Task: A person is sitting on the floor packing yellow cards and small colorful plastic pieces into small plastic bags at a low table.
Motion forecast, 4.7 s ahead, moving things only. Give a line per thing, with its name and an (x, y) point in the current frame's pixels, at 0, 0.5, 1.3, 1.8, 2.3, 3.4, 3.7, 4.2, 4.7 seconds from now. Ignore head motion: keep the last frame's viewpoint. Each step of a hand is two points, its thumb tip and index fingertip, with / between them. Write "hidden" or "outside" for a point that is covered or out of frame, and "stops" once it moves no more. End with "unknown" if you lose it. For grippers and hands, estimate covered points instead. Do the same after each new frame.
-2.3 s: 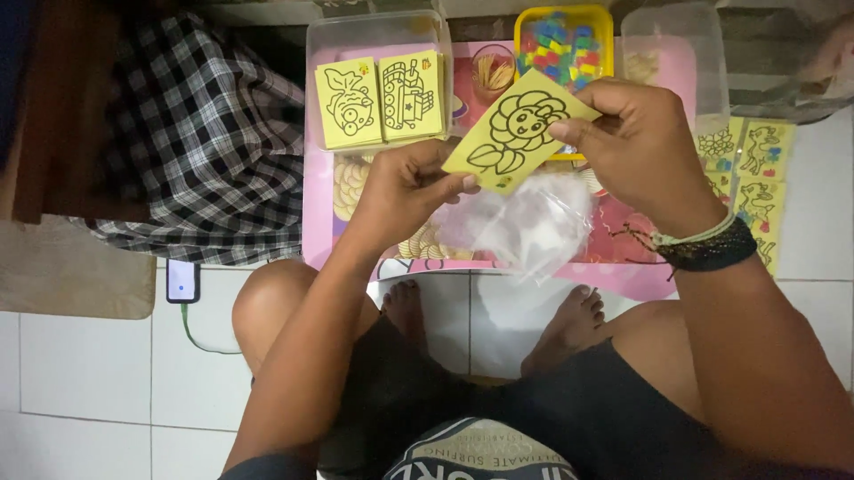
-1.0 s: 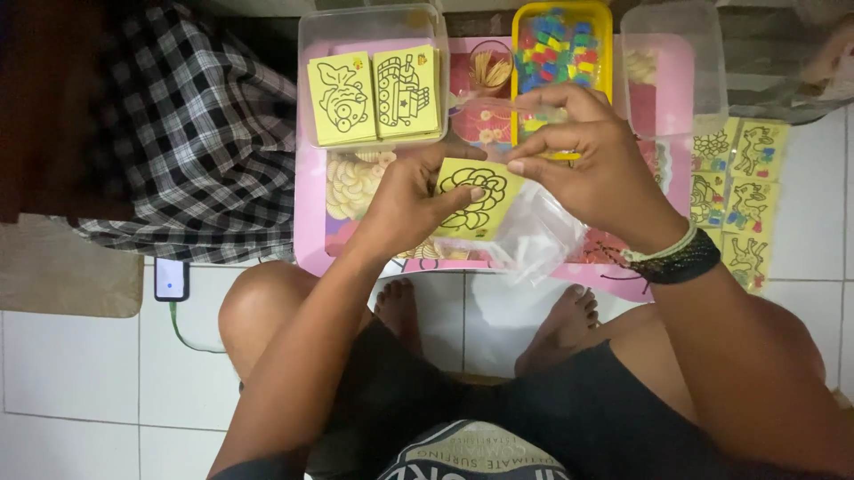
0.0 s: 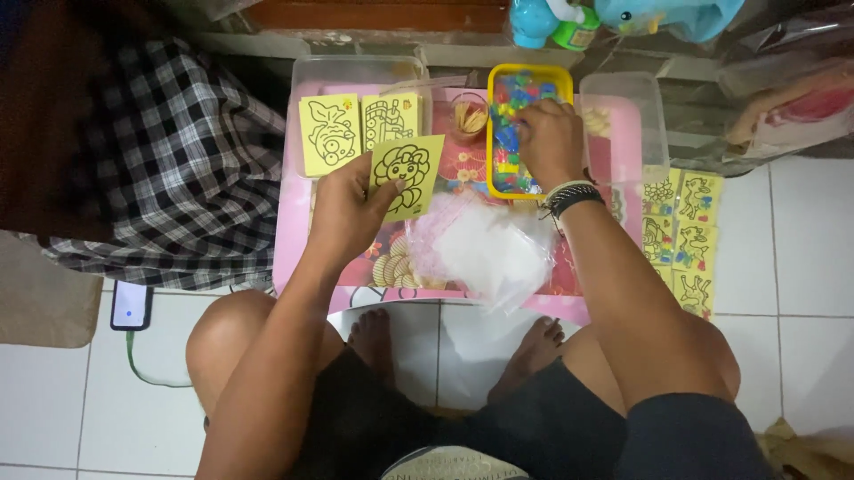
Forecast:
yellow flower card: (404, 176) (405, 172) (446, 193) (455, 201) (459, 211) (368, 128) (351, 129) (350, 128) (370, 133)
clear plastic bag: (407, 153) (407, 149) (457, 169) (473, 183) (470, 192) (372, 93) (355, 91) (353, 89) (371, 112)
packet of colorful pieces: hidden (543, 128) (518, 172) (514, 169) (474, 220) (385, 145) (363, 145) (361, 144) (381, 155)
left hand: (395, 189)/(393, 179) (395, 185)/(393, 174) (432, 206)/(425, 187) (440, 215)/(434, 204) (448, 224)/(447, 198) (362, 147)/(352, 146) (349, 144)/(337, 146) (346, 144)/(337, 145) (371, 150)/(345, 158)
right hand: (517, 129)/(513, 120) (544, 117)/(538, 117) (526, 189)/(526, 188) (534, 152)/(528, 152) (504, 190)/(495, 179) (476, 107)/(489, 97) (480, 109)/(482, 104) (471, 109)/(467, 110) (511, 105)/(519, 92)

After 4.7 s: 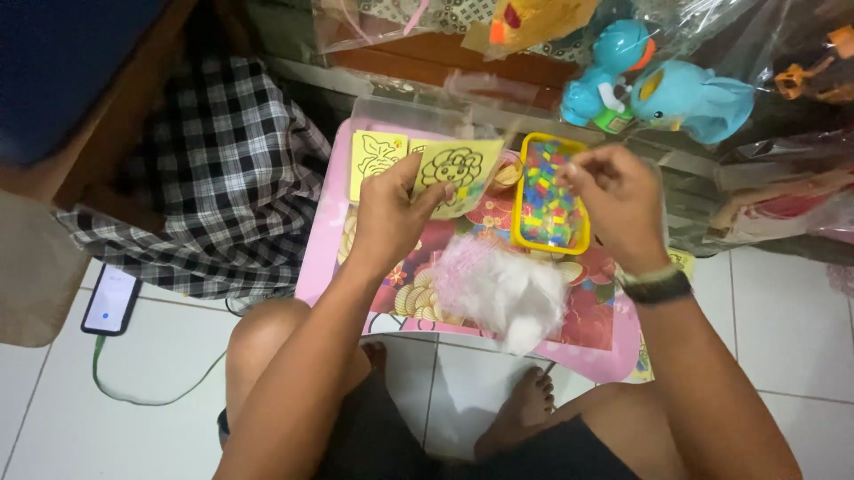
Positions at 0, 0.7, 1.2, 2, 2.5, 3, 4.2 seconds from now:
yellow flower card: (455, 175) (519, 236) (525, 247) (548, 250) (523, 257) (533, 256) (517, 239)
clear plastic bag: (460, 157) (550, 217) (547, 226) (551, 234) (527, 242) (538, 233) (517, 239)
packet of colorful pieces: (462, 195) (497, 236) (520, 264) (545, 265) (511, 271) (520, 277) (507, 251)
wooden toothpick: (566, 171) (580, 218) hidden hidden hidden hidden hidden
left hand: (452, 189)/(429, 192) (495, 248)/(496, 230) (510, 262)/(503, 252) (526, 267)/(529, 239) (496, 221)/(513, 228) (508, 239)/(509, 183) (488, 231)/(491, 224)
right hand: (570, 169)/(577, 160) (590, 220)/(600, 211) (563, 225)/(568, 223) (578, 224)/(572, 223) (551, 235)/(543, 229) (561, 212)/(552, 223) (537, 235)/(542, 226)

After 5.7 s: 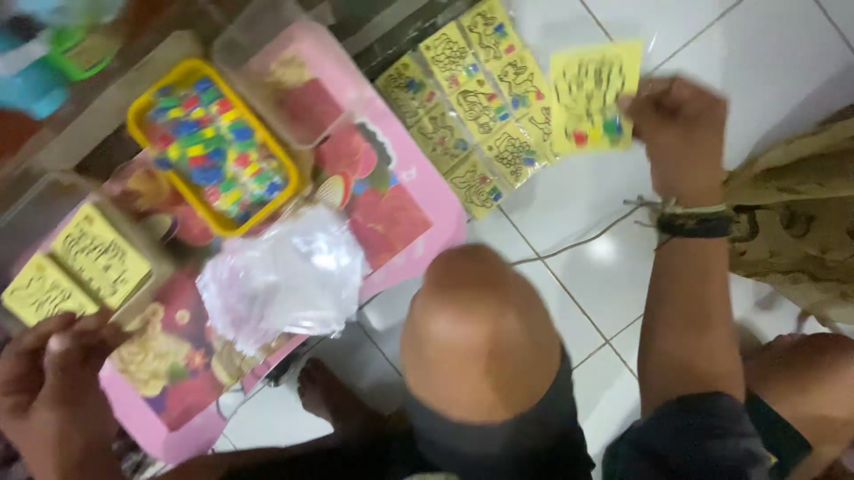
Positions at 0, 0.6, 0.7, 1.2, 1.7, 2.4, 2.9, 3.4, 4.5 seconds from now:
yellow flower card: (594, 96) (492, 178) (478, 186) (466, 184) (471, 172) (471, 172) hidden hidden hidden
clear plastic bag: (596, 93) (492, 175) (478, 184) (466, 184) (471, 172) (471, 172) hidden hidden hidden
packet of colorful pieces: (598, 132) (514, 188) (494, 199) hidden hidden hidden hidden hidden hidden
clear plastic bag: hidden hidden hidden hidden hidden (335, 241) (315, 237) (293, 233) (223, 296)
left hand: (63, 341)/(58, 323) (91, 319)/(94, 303) (98, 312)/(99, 302) (109, 309)/(115, 297) (134, 294)/(130, 278) (65, 311)/(61, 296) (61, 317)/(61, 301) (98, 307)/(121, 299) (220, 285)/(217, 268)
right hand: (627, 103)/(635, 99) (515, 169)/(516, 160) (493, 180)/(492, 171) (471, 200)/(478, 185) (469, 111)/(460, 108) (323, 259)/(327, 204) (315, 208)/(326, 208) (288, 200)/(284, 194) (214, 285)/(184, 274)

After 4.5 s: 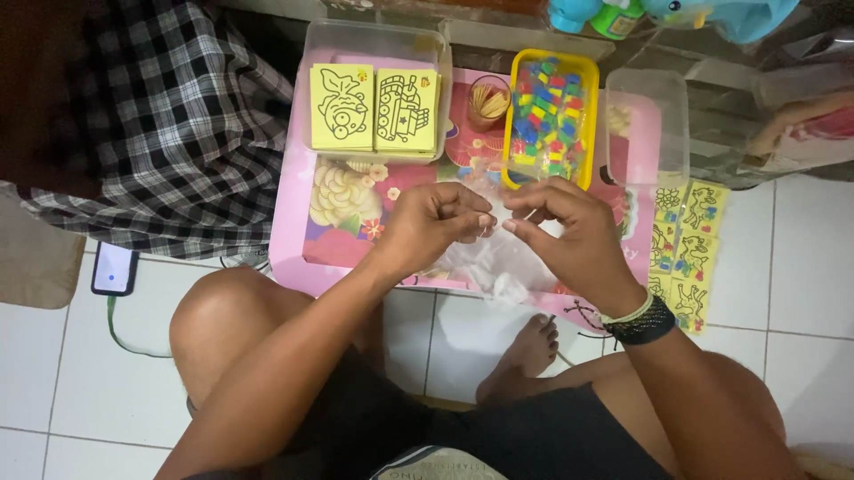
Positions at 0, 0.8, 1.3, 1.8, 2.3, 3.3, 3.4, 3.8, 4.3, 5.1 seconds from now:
yellow fish card: (342, 107) (342, 107) (342, 107) (342, 107) (342, 107) (386, 89) (433, 108) (559, 115) (528, 184) (449, 238)
clear plastic bag: (491, 233) (455, 287) (495, 234) (499, 224) (331, 52) (239, 13) (275, 26) (451, 203) (477, 241) (468, 218)
left hand: (483, 221)/(488, 207) (504, 272)/(513, 287) (476, 184)/(500, 191) (480, 224)/(485, 203) (338, 100)/(335, 83) (261, 69)/(253, 45) (284, 83)/(281, 62) (430, 210)/(431, 202) (464, 224)/(470, 207) (465, 224)/(460, 220)
right hand: (509, 225)/(507, 202) (505, 279)/(494, 253) (533, 202)/(534, 193) (522, 224)/(520, 221) (507, 173)/(502, 157) (417, 76)/(426, 60) (482, 93)/(483, 79) (616, 128)/(618, 130) (571, 177)/(568, 177) (494, 218)/(488, 211)

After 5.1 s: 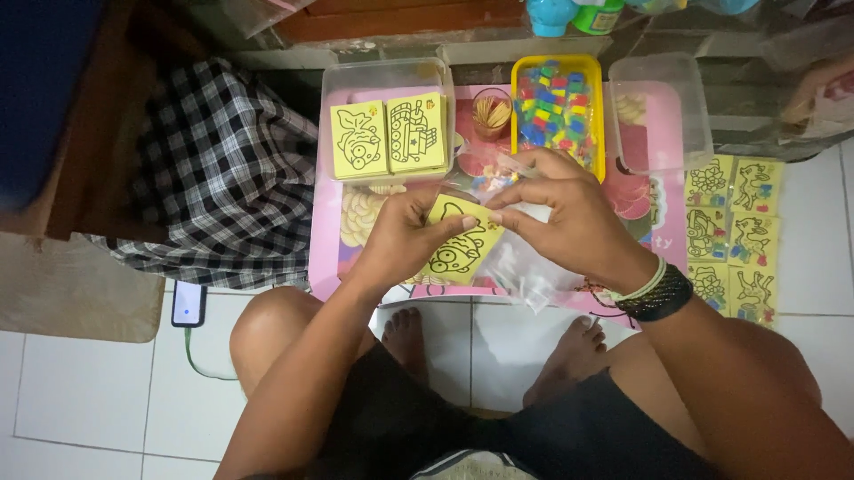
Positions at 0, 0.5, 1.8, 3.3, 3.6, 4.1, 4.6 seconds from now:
yellow fish card: (458, 240) (449, 201) (430, 188) (471, 211) (474, 212) (381, 128) (358, 138)
clear plastic bag: (474, 220) (457, 183) (434, 161) (483, 190) (483, 189) (374, 92) (371, 101)
packet of colorful pieces: hidden hidden (562, 131) (504, 189) (483, 229) (397, 149) (378, 158)
left hand: (473, 226)/(468, 222) (447, 210)/(442, 187) (429, 198)/(427, 188) (468, 222)/(471, 209) (476, 225)/(480, 212) (391, 140)/(380, 136) (367, 154)/(363, 140)
right hand: (498, 217)/(491, 211) (533, 157)/(534, 156) (561, 134)/(563, 129) (517, 185)/(515, 170) (505, 173)/(503, 147) (531, 114)/(527, 98) (482, 100)/(488, 100)

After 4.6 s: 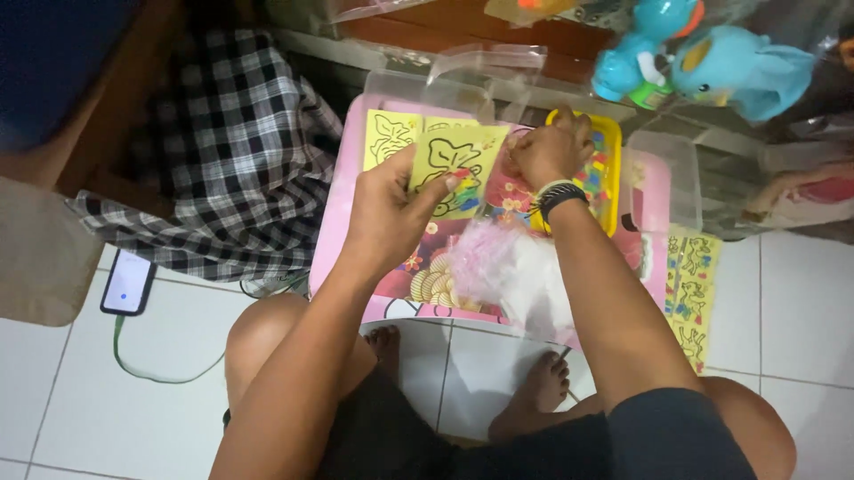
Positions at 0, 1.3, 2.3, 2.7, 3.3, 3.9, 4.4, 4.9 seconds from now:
yellow fish card: (455, 169) (512, 225) (528, 238) (532, 242) (544, 259) (546, 257) (533, 243) (527, 244)
clear plastic bag: (470, 136) (540, 211) (543, 214) (553, 223) (548, 244) (552, 232) (539, 225) (527, 242)
packet of colorful pieces: (462, 191) (513, 242) (533, 256) (538, 260) (545, 277) (538, 281) (530, 272) (522, 266)
left hand: (452, 184)/(450, 170) (505, 239)/(500, 223) (525, 247)/(524, 238) (526, 255)/(529, 240) (521, 226)/(533, 226) (526, 228)/(555, 215) (514, 218)/(527, 195) (517, 231)/(527, 207)
right hand: (514, 143)/(519, 143) (593, 242)/(591, 236) (643, 204)/(682, 162) (609, 214)/(595, 208) (573, 237)/(567, 229) (584, 208)/(576, 206) (577, 218)/(613, 157) (566, 229)/(570, 206)

